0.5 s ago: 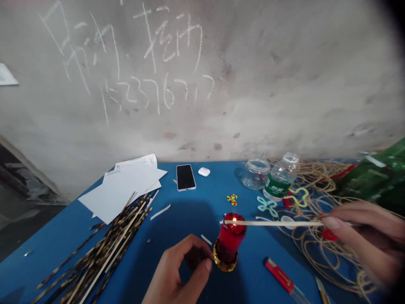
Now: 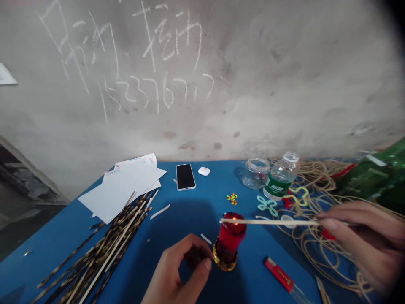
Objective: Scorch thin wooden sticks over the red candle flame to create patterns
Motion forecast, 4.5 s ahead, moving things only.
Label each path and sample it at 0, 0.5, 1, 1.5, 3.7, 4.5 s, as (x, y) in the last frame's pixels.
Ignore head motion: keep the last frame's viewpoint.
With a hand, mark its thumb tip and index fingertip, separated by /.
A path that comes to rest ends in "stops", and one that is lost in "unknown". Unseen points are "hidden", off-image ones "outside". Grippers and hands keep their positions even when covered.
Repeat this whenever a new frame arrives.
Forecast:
thin wooden stick: (283, 222) (282, 222) (280, 221) (278, 222) (272, 223) (273, 224)
right hand: (319, 220)/(319, 220) (320, 219)/(317, 219) (315, 220)/(316, 220) (313, 220)/(312, 220) (310, 222)/(309, 222) (311, 226)/(312, 223)

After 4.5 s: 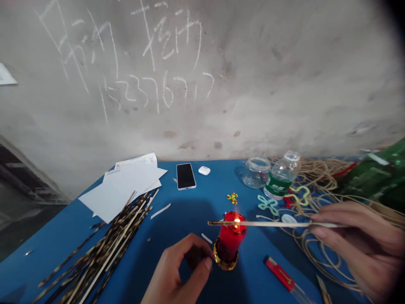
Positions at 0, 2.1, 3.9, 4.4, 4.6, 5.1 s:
thin wooden stick: (273, 224) (277, 215) (289, 215) stops
left hand: (214, 257)/(213, 263) outside unknown
right hand: (312, 226)/(313, 223) (315, 219)/(314, 216) (322, 219)/(329, 218) (325, 217)/(332, 219) (329, 217)/(336, 220) (327, 216)/(336, 217)

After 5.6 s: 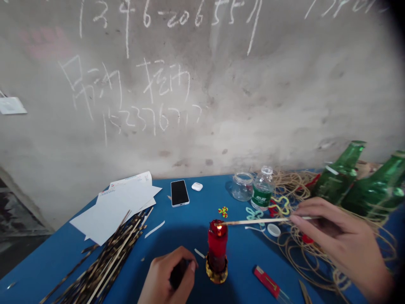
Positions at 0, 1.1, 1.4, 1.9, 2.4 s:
thin wooden stick: (265, 220) (262, 223) (259, 223) (258, 223) (256, 225)
right hand: (291, 219)/(295, 219) (290, 219)/(292, 220) (288, 221)/(291, 221) (289, 221)/(288, 221) (287, 222)/(286, 223)

